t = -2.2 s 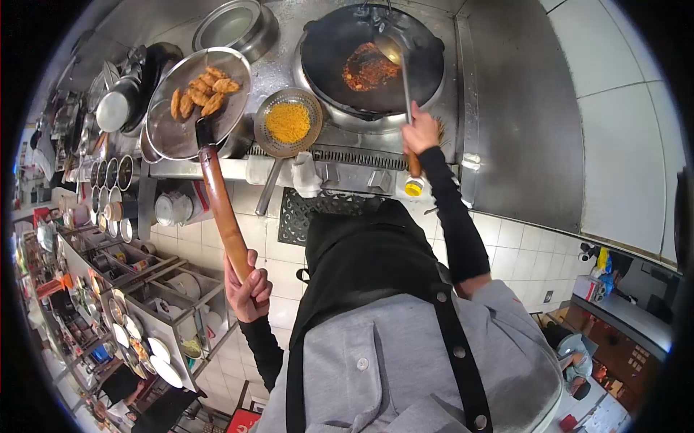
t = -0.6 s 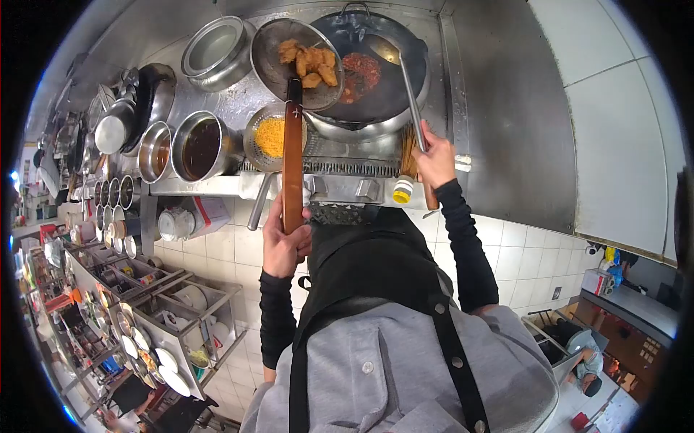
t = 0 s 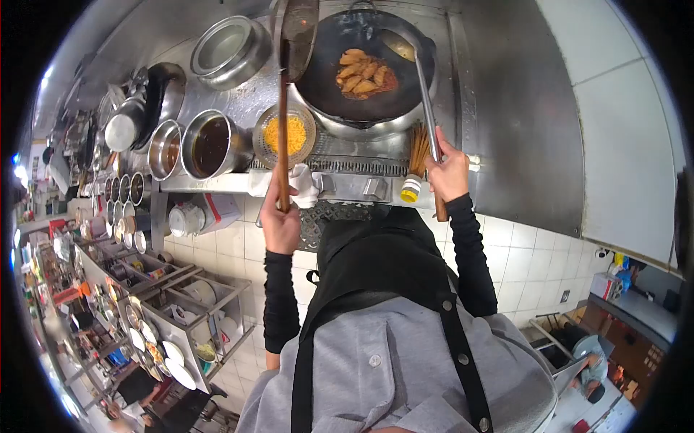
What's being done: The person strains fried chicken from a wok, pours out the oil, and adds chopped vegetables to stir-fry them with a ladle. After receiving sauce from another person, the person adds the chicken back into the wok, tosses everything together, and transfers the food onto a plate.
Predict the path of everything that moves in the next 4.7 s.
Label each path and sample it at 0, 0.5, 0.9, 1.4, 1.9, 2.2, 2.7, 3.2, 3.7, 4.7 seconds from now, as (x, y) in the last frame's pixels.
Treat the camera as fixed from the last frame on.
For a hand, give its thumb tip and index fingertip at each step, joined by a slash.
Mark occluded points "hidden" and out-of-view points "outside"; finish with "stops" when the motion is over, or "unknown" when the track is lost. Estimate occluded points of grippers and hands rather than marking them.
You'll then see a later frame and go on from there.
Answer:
mesh strainer with wooden handle: (291, 49) (193, 149) (197, 151) (203, 150) stops
long metal ladle: (422, 82) (417, 72) (409, 74) (405, 80) (373, 87) (416, 108) (387, 99) (384, 123) (389, 144) (400, 104)
black wok: (364, 67) (364, 67) (364, 67) (364, 67) (364, 67) (360, 67) (365, 77) (357, 73) (358, 78) (358, 93)
white cloth: (304, 186) (304, 186) (304, 186) (301, 185) (317, 158) (356, 125) (366, 146) (357, 135) (357, 136) (352, 183)
fried chicken pieces: (363, 74) (363, 74) (363, 74) (363, 74) (363, 74) (358, 75) (368, 54) (351, 83) (354, 94) (352, 51)
left hand: (292, 210)/(279, 168) (230, 259)/(220, 241) (239, 246)/(219, 230) (305, 186)/(292, 179) (314, 154)/(324, 148) (347, 105)/(360, 114) (356, 131)/(365, 133) (353, 119)/(362, 123) (349, 120)/(358, 122) (363, 177)/(351, 166)
right hand: (433, 159)/(437, 131) (434, 154)/(438, 122) (427, 147)/(431, 117) (423, 142)/(427, 117) (421, 149)/(410, 116) (454, 195)/(451, 160) (414, 167)/(411, 133) (426, 189)/(420, 156) (445, 218)/(430, 182) (428, 190)/(427, 161)

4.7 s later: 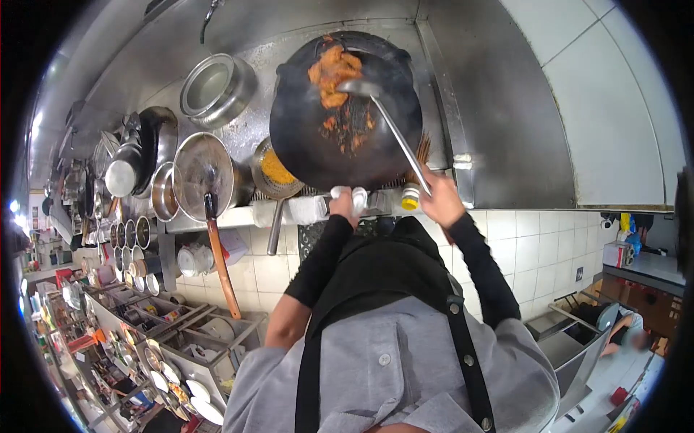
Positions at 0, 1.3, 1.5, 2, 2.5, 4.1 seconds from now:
long metal ladle: (386, 117) (388, 134) (379, 137) (388, 109) (371, 118) (383, 145)
black wok: (346, 114) (347, 107) (346, 96) (341, 93) (346, 102) (344, 95)
white cloth: (354, 199) (355, 180) (352, 151) (352, 149) (355, 168) (354, 155)
fried chicken pieces: (334, 75) (335, 91) (342, 109) (335, 106) (341, 79) (344, 103)
left hand: (363, 193)/(350, 184) (346, 169)/(350, 172) (342, 135)/(350, 138) (342, 137)/(348, 139) (353, 159)/(353, 161) (351, 147)/(353, 150)
right hand: (426, 192)/(421, 166) (441, 202)/(431, 178) (433, 189)/(424, 181) (453, 192)/(439, 154) (409, 172)/(400, 141) (441, 208)/(426, 180)

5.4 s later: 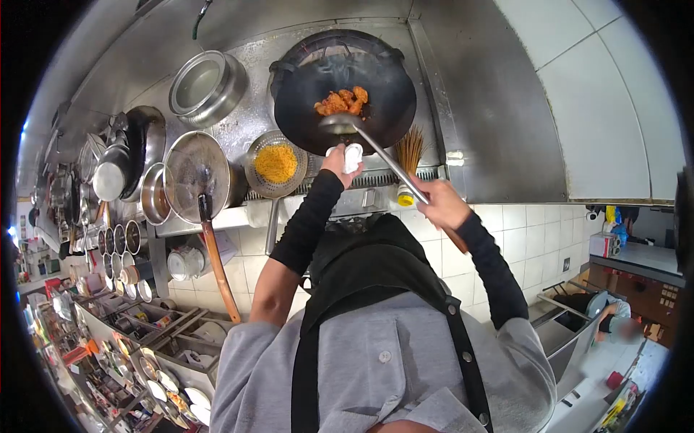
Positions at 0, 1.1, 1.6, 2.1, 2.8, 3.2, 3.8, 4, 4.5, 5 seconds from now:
long metal ladle: (371, 144) (332, 154) (285, 166) (163, 377) (179, 408) (181, 405) (178, 409) (180, 415) (230, 419) (210, 430)
black wok: (345, 102) (346, 127) (280, 149) (172, 358) (252, 425) (244, 431) (246, 425) stops
white cloth: (351, 158) (328, 193) (292, 243) (252, 375) (286, 416) (265, 417) (264, 407) (259, 410) (258, 402) (266, 411)
fried chicken pieces: (342, 103) (315, 124) (269, 124) (138, 353) (185, 404) (197, 401) stops
left hand: (343, 144)/(349, 145) (330, 187)/(330, 191) (288, 236)/(291, 237) (245, 375)/(249, 374) (285, 417)/(286, 415) (263, 415)/(263, 417) (266, 411)/(265, 408) (259, 411)/(259, 411) (261, 406)/(261, 403) (269, 416)/(267, 414)
right hand: (424, 202)/(409, 174) (374, 188)/(358, 187) (360, 230)/(345, 215) (211, 368)/(209, 369) (177, 397)/(178, 395) (181, 392)/(182, 393) (181, 393)/(179, 393) (177, 399)/(180, 399) (217, 407)/(221, 404) (197, 415)/(201, 413)

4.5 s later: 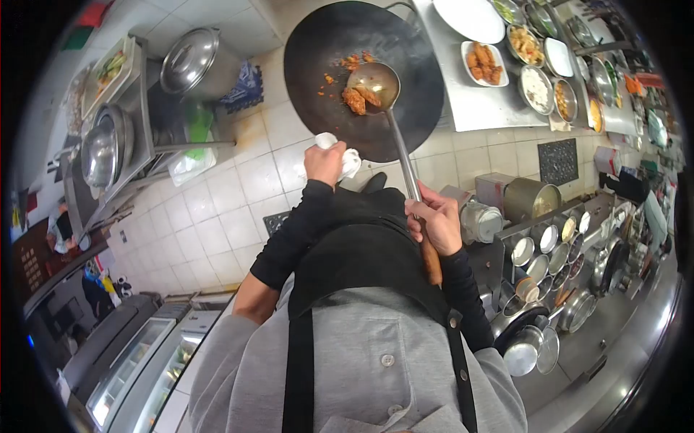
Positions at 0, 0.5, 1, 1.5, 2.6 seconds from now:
long metal ladle: (396, 132) (453, 102) (517, 114) (532, 112) (443, 98)
black wok: (363, 81) (367, 84) (363, 73) (363, 74) (344, 81)
white cloth: (345, 158) (319, 170) (314, 163) (323, 159) (304, 161)
left hand: (340, 149)/(340, 155) (313, 153)/(317, 161) (310, 147)/(314, 157) (316, 141)/(321, 149) (302, 145)/(305, 150)
right hand: (410, 203)/(408, 182) (461, 203)/(459, 176) (500, 152)/(511, 139) (507, 180)/(514, 159) (447, 209)/(450, 176)

